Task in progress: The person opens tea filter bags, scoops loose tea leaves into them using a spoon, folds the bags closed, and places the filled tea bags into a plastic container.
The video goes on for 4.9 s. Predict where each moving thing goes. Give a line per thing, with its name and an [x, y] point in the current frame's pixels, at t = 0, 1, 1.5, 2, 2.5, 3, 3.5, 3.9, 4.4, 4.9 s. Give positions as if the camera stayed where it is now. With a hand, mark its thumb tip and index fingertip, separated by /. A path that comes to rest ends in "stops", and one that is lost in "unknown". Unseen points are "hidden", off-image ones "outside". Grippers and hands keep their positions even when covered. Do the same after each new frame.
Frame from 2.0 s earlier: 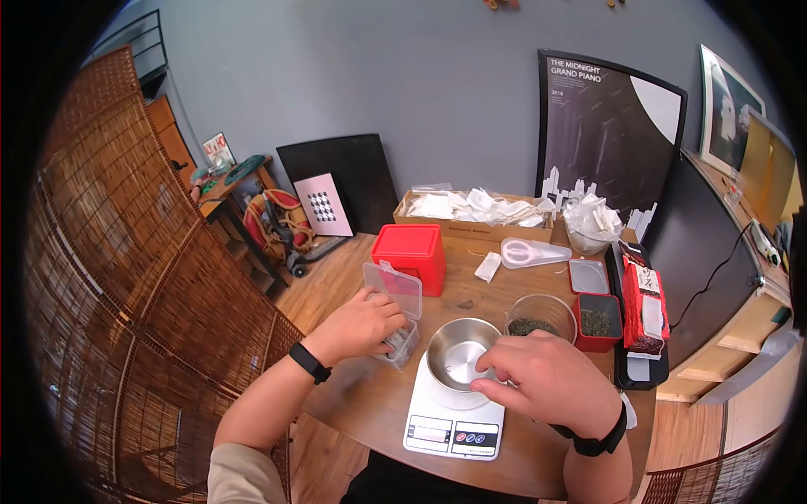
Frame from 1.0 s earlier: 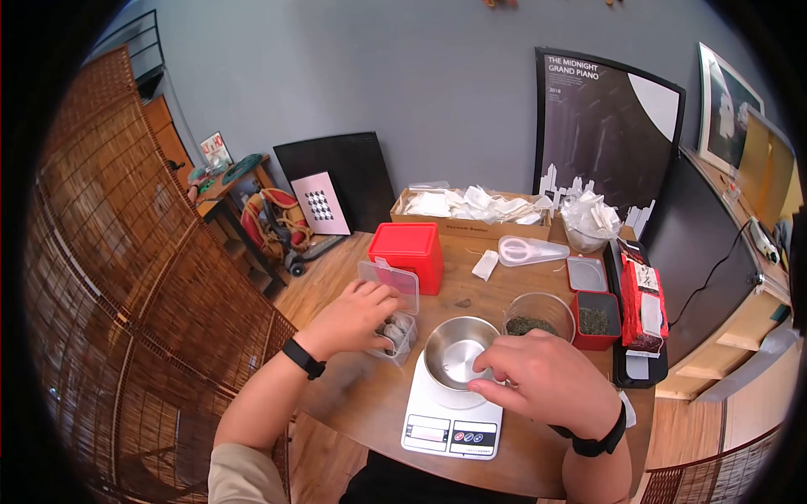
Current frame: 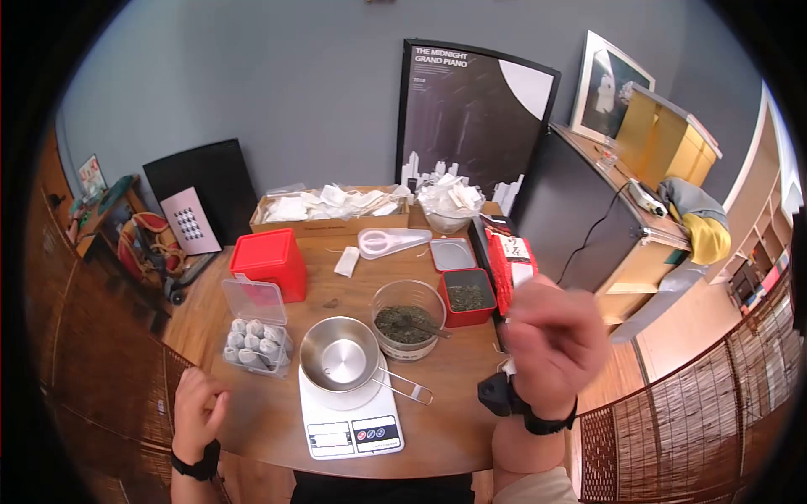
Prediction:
white drawstring tea filter bag: [508, 368] [517, 373] [490, 386] [355, 361] [361, 333] [368, 337] [386, 357] [383, 352] [386, 349] [381, 355]
left hand: [225, 395]/[224, 390] [227, 421]/[227, 418] [269, 443]/[261, 435] [371, 398]/[346, 366] [346, 345]/[334, 333] [347, 348]/[333, 336] [358, 371]/[354, 353] [353, 360]/[351, 345] [356, 359]/[346, 349] [357, 366]/[347, 355]
right hand: [488, 332]/[507, 315] [525, 373]/[532, 371] [495, 387]/[510, 380] [367, 367]/[388, 351] [366, 352]/[376, 334] [371, 362]/[380, 339] [393, 366]/[394, 340] [388, 361]/[399, 338] [396, 362]/[393, 338] [387, 357]/[384, 336]

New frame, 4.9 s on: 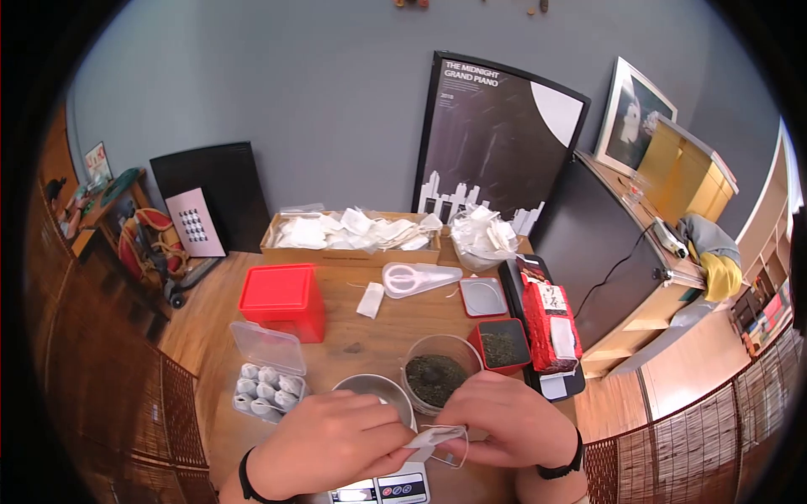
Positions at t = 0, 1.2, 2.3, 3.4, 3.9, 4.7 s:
white drawstring tea filter bag: [432, 440] [377, 384] [359, 381] [355, 368] [353, 378] [361, 389]
left hand: [407, 453]/[396, 443] [363, 397]/[352, 387] [353, 393]/[346, 375] [356, 379]/[339, 366] [353, 388]/[336, 374] [352, 397]/[339, 382]
right hand: [441, 445]/[441, 425] [456, 407]/[462, 394] [458, 397]/[460, 374] [458, 396]/[456, 379] [476, 373]/[476, 364] [477, 365]/[478, 358]

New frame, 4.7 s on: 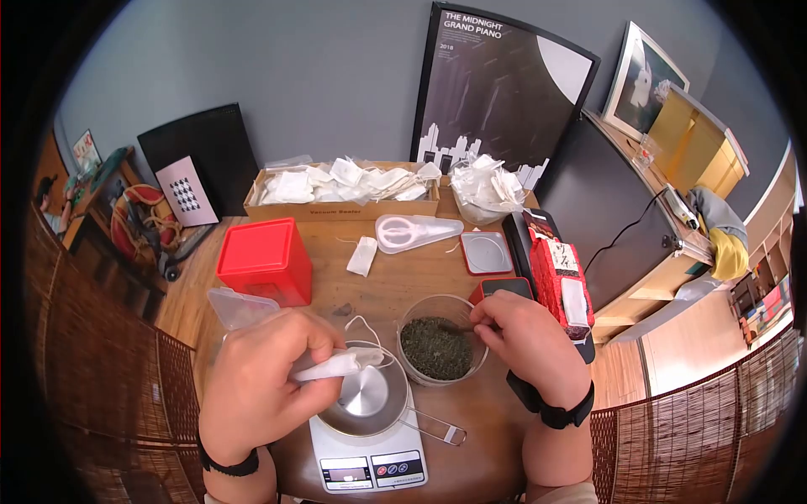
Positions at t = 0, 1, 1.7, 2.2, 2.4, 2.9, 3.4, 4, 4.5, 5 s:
white drawstring tea filter bag: [343, 364] [362, 375] [367, 378] [383, 369] [388, 365] [404, 369] [389, 341] [392, 342] [395, 334] [393, 328]
metal spoon: [462, 330] [466, 330] [470, 338] [472, 343] [473, 346] [479, 352] [480, 356] [476, 350] [485, 344] [491, 340]
left hand: [332, 374]/[315, 357] [344, 380]/[331, 372] [348, 384]/[336, 373] [372, 380]/[362, 364] [379, 378]/[372, 361] [397, 380]/[388, 365] [381, 353]/[375, 341] [385, 350]/[376, 336] [383, 341]/[380, 329] [384, 335]/[384, 315]
right hand: [481, 330]/[483, 322] [476, 332]/[483, 327] [457, 353]/[467, 344] [456, 349]/[459, 334] [468, 357]/[470, 342] [487, 364]/[486, 351] [491, 360]/[490, 350] [491, 356]/[485, 347] [516, 342]/[509, 336] [527, 341]/[517, 335]

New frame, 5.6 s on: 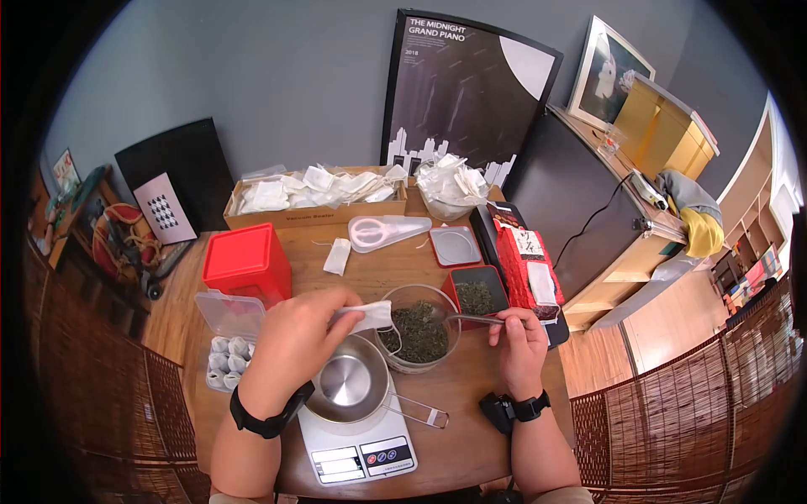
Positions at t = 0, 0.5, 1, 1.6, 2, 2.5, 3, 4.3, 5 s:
white drawstring tea filter bag: [369, 316] [369, 325] [376, 332] [380, 331] [380, 334] [384, 340] [399, 326] [411, 317] [413, 318]
metal spoon: [472, 319] [472, 320] [476, 320] [465, 326] [457, 328] [453, 332] [474, 323] [482, 324] [490, 328]
left hand: [357, 317]/[348, 311] [358, 328]/[347, 314] [356, 330]/[361, 325] [360, 332]/[363, 324] [365, 331]/[367, 324] [372, 333]/[370, 327] [395, 314]/[394, 308] [411, 334]/[412, 302] [414, 334]/[422, 299]
right hand: [509, 318]/[499, 314] [511, 319]/[500, 315] [515, 322]/[504, 316] [511, 329]/[498, 324] [504, 329]/[492, 324] [495, 331]/[483, 325] [504, 323]/[492, 318] [507, 323]/[496, 318] [504, 332]/[499, 324]

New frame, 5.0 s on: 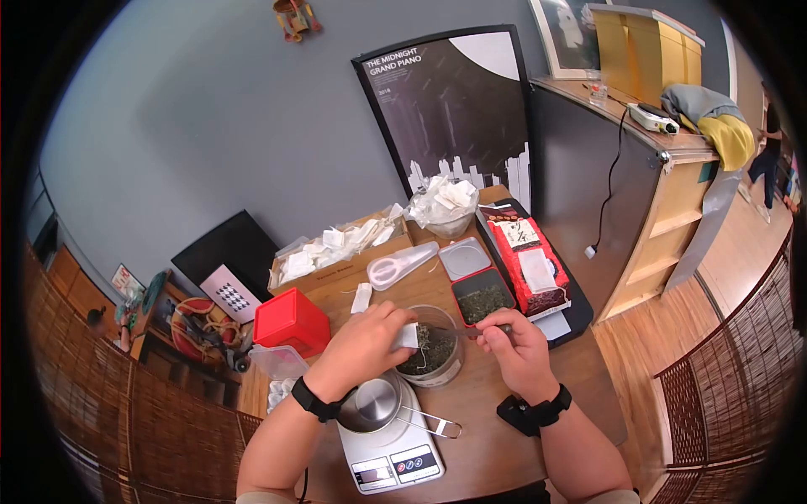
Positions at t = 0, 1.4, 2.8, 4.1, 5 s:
white drawstring tea filter bag: [405, 338] [401, 347] [416, 342] [416, 340] [384, 334]
metal spoon: [468, 331] [468, 331] [466, 340] [457, 344] [395, 312]
left hand: [409, 351]/[410, 319] [400, 354]/[397, 338] [411, 343]/[407, 338] [410, 344]/[407, 336] [382, 338]/[375, 331]
right hand: [484, 333]/[478, 326] [488, 326]/[479, 321] [475, 349]/[476, 331] [462, 353]/[464, 336] [404, 317]/[401, 301]

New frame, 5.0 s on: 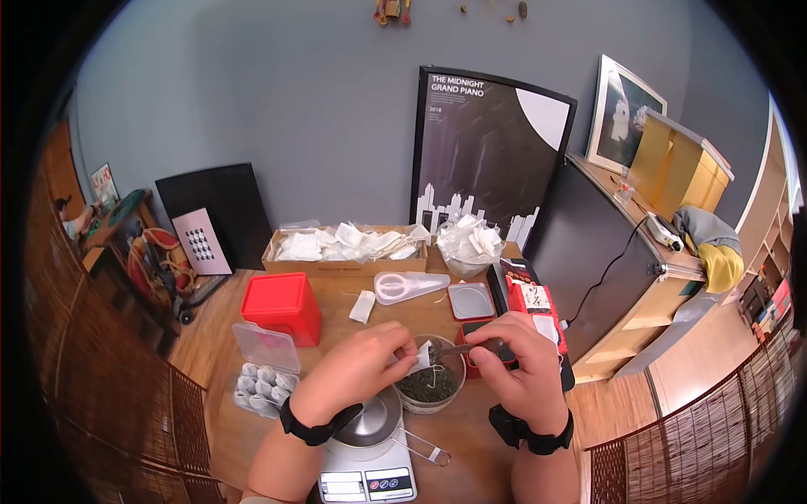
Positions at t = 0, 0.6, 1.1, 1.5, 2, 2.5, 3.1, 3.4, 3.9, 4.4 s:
metal spoon: [463, 348] [463, 344] [467, 341] [486, 337] [441, 354] [443, 356] [447, 360] [456, 356] [480, 345] [481, 334]
left hand: [415, 362]/[408, 354] [411, 360]/[403, 352] [409, 355]/[399, 348] [405, 353]/[396, 346] [402, 350]/[394, 343] [402, 351]/[395, 343] [401, 351]/[394, 343] [399, 350]/[391, 343] [400, 353]/[392, 346] [403, 356]/[392, 350]
right hand: [469, 354]/[472, 339] [478, 349]/[481, 332] [485, 349]/[487, 331] [502, 337]/[502, 324] [447, 354]/[447, 347] [454, 357]/[449, 352] [458, 355]/[451, 354] [480, 342]/[471, 343] [512, 327]/[505, 328] [523, 318]/[514, 318]

